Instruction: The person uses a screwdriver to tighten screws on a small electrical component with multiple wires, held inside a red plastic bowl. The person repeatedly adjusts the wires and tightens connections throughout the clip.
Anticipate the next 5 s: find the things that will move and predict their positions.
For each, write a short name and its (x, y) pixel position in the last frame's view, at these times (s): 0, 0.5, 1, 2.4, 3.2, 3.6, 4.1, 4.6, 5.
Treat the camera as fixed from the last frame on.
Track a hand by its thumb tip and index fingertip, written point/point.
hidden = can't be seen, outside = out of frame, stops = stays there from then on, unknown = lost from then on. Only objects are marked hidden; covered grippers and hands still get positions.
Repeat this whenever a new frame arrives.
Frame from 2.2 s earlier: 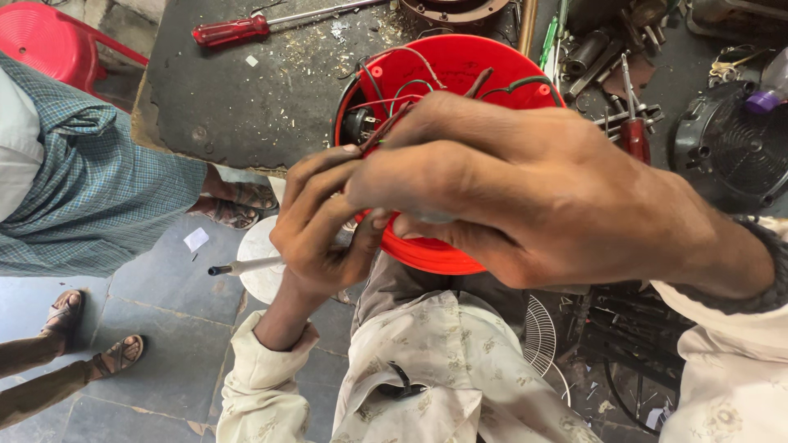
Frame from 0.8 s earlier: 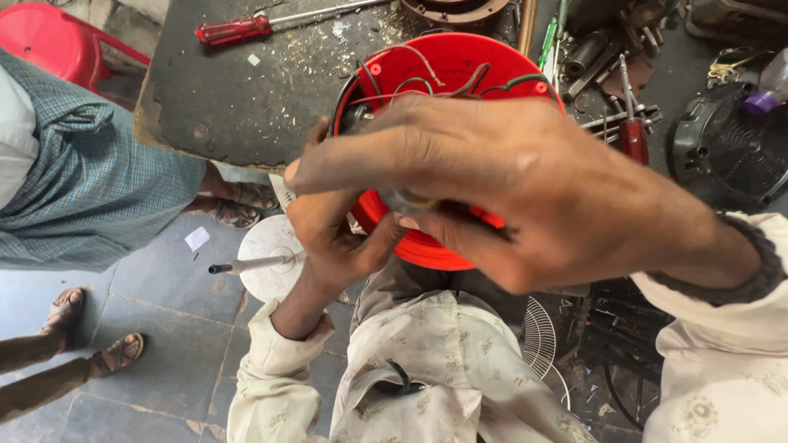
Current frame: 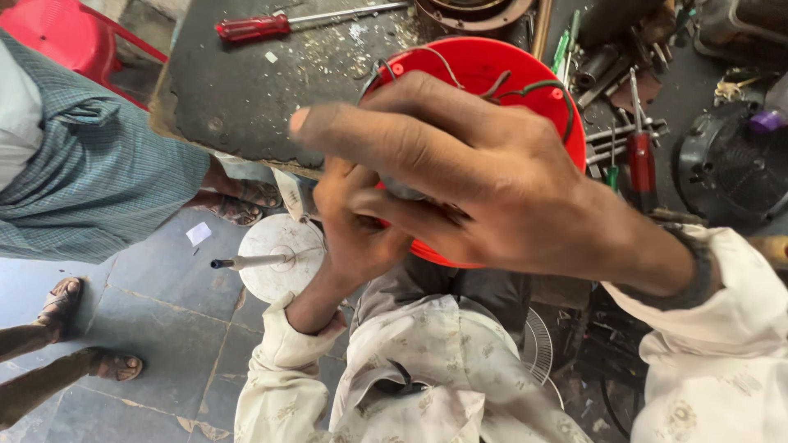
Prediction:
red plastic bowl-shaped housing with wired motor: (470, 150) (460, 159) (459, 158) (463, 158) (461, 161) (462, 167) (464, 164) (461, 170) (460, 171)
black and amber handled screwdriver: (409, 188) (415, 155) (409, 149) (421, 140) (417, 140) (418, 134) (401, 131) (390, 133) (385, 136)
left hand: (425, 191)/(414, 153) (433, 190)/(412, 143) (430, 183)/(409, 144) (426, 187)/(404, 140) (424, 189)/(406, 143) (422, 185)/(403, 139) (418, 179)/(399, 137) (416, 182)/(397, 143) (411, 184)/(403, 157)
right hand: (364, 190)/(306, 111) (380, 191)/(315, 106) (391, 168)/(370, 68) (395, 162)/(386, 76) (384, 160)/(325, 45) (414, 171)/(345, 75) (430, 158)/(351, 87) (333, 164)/(335, 102) (325, 186)/(345, 202)

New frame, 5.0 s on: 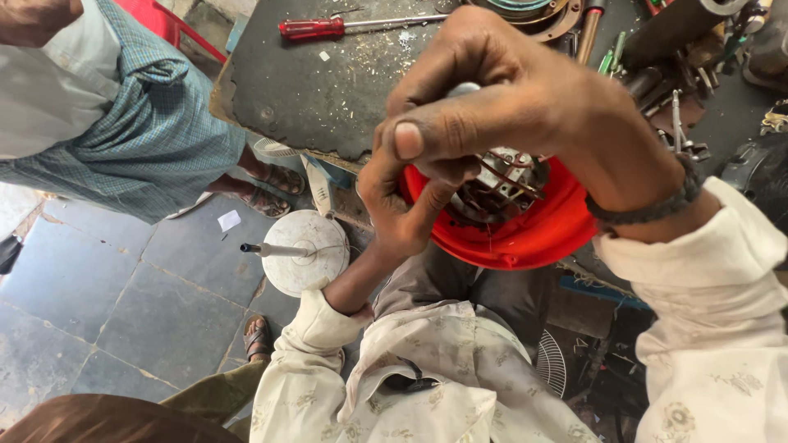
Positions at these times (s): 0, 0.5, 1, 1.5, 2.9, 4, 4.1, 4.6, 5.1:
red plastic bowl-shaped housing with wired motor: (505, 166) (508, 170) (514, 161) (523, 165) (495, 170) (468, 164) (465, 163) (476, 169) (547, 165)
black and amber handled screwdriver: (461, 111) (453, 116) (445, 121) (447, 173) hidden (687, 335) (701, 334) (714, 334) (728, 317)
green handled pliers: (631, 223) (631, 223) (631, 223) (631, 223) (631, 223) (614, 236) (627, 228) (653, 234) (649, 233)
left hand: (457, 174)/(450, 150) (446, 184)/(436, 167) (452, 191)/(439, 151) (454, 221)/(460, 193) (455, 258)/(456, 229) (422, 262)/(422, 237) (427, 266)/(423, 235) (424, 264)/(408, 232) (423, 206)/(436, 198)
right hand: (409, 146)/(408, 174) (382, 78)/(411, 152) (367, 137)/(343, 172) (393, 158)/(359, 174) (750, 253)/(756, 230) (601, 247)/(634, 223) (614, 244)/(647, 220) (630, 247)/(665, 210) (628, 237)/(652, 218)

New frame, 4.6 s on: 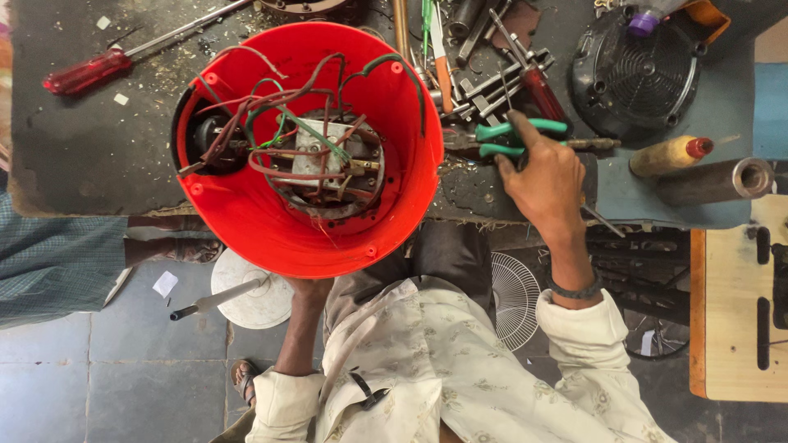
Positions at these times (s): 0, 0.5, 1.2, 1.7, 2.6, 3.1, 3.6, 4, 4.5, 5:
red plastic bowl-shaped housing with wired motor: (308, 148) (318, 135) (312, 137) stops
black and amber handled screwdriver: (591, 213) (591, 195) (592, 163) (653, 164) (612, 197) (614, 203) (614, 204) (618, 199) (650, 190) (696, 226)
left hand: (332, 251)/(303, 227) (269, 211)/(293, 191) (174, 163)/(162, 143) (173, 128)/(156, 103) (244, 100)/(226, 89) (254, 120)/(225, 100) (253, 144)/(233, 112) (240, 142)/(229, 127) (241, 137)/(223, 114) (36, 126)/(5, 100)
right hand: (499, 158)/(513, 110) (486, 152)/(500, 125) (547, 128)/(551, 119) (723, 121)/(707, 139) (719, 157)/(684, 178) (719, 159)/(681, 182) (726, 167)/(693, 190) (735, 168)/(700, 187) (778, 200)/(746, 193) (782, 228)/(758, 219)

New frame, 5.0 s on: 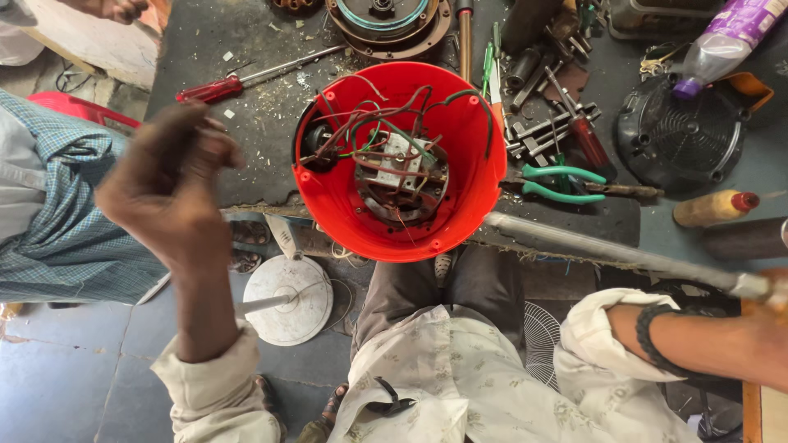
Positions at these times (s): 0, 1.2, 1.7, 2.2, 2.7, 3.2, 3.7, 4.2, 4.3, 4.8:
red plastic bowl-shaped housing with wired motor: (400, 161) (400, 161) (400, 161) (400, 161) (400, 161) (400, 161) (427, 194) (435, 226) stops
black and amber handled screwdriver: (745, 285) (701, 307) (685, 290) (665, 194) (658, 206) (734, 173) (733, 167) (756, 211) (718, 208) (594, 186)
small brass screw: hidden (430, 267) (422, 262) (362, 250) (419, 193) (444, 168) (529, 140) (482, 173) (470, 174) (444, 173)
left hand: (212, 132)/(202, 113) (421, 282)/(424, 254) (409, 266)/(417, 245) (356, 252)/(372, 223) (374, 226)/(396, 180) (329, 133)/(298, 76) (364, 188)/(343, 128) (384, 228)/(370, 169) (387, 235)/(373, 175) (388, 234)/(375, 176)
right hand: outside outside (773, 280)/(760, 270) (726, 222)/(712, 215) (709, 235)/(705, 249) (744, 233)/(747, 240) outside (781, 259)/outside (763, 249)/(787, 245) (646, 209)/(688, 193)

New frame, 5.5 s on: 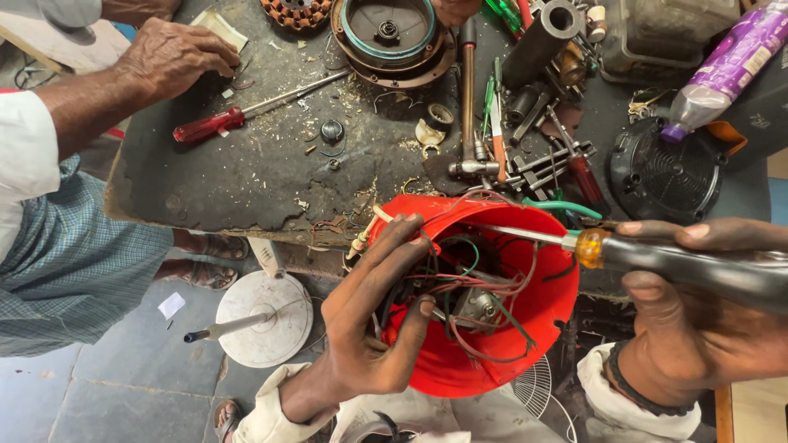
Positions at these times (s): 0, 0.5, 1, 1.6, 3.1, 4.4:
red plastic bowl-shaped housing with wired motor: (474, 293) (474, 297) (472, 298) (472, 284) (402, 194) (402, 194)
black and amber handled screwdriver: (596, 249) (568, 245) (558, 251) (495, 224) (362, 88) (375, 89)
left hand: (419, 300)/(414, 241) (422, 308)/(419, 247) (424, 309)/(421, 249) (419, 275)/(413, 211) outside unknown
right hand: (644, 267)/(695, 252) (611, 263)/(716, 243) (587, 262)/(722, 249) (518, 246)/(550, 206) (364, 56)/outside (372, 102)/(331, 36)

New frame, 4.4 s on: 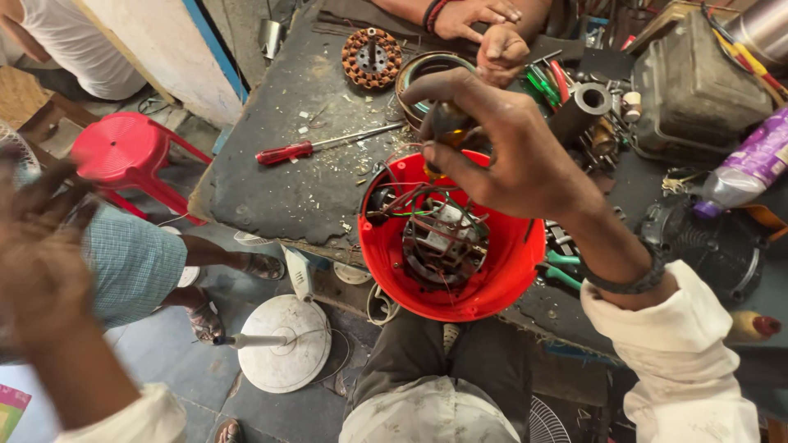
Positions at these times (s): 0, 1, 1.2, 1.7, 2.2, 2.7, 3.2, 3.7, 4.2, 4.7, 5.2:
black and amber handled screwdriver: (441, 141) (458, 124) (446, 116) (442, 117) (454, 111) (431, 108) (457, 108) (461, 121) (453, 145) (445, 164) (448, 170)
right hand: (436, 151)/(417, 102) (415, 137)/(413, 54) (427, 147)/(404, 70) (437, 146)/(414, 85) (433, 134)/(420, 85) (422, 127)/(410, 74) (420, 101)/(435, 65) (441, 129)/(459, 139) (430, 64)/(440, 110) (442, 123)/(440, 141) (451, 97)/(454, 149)

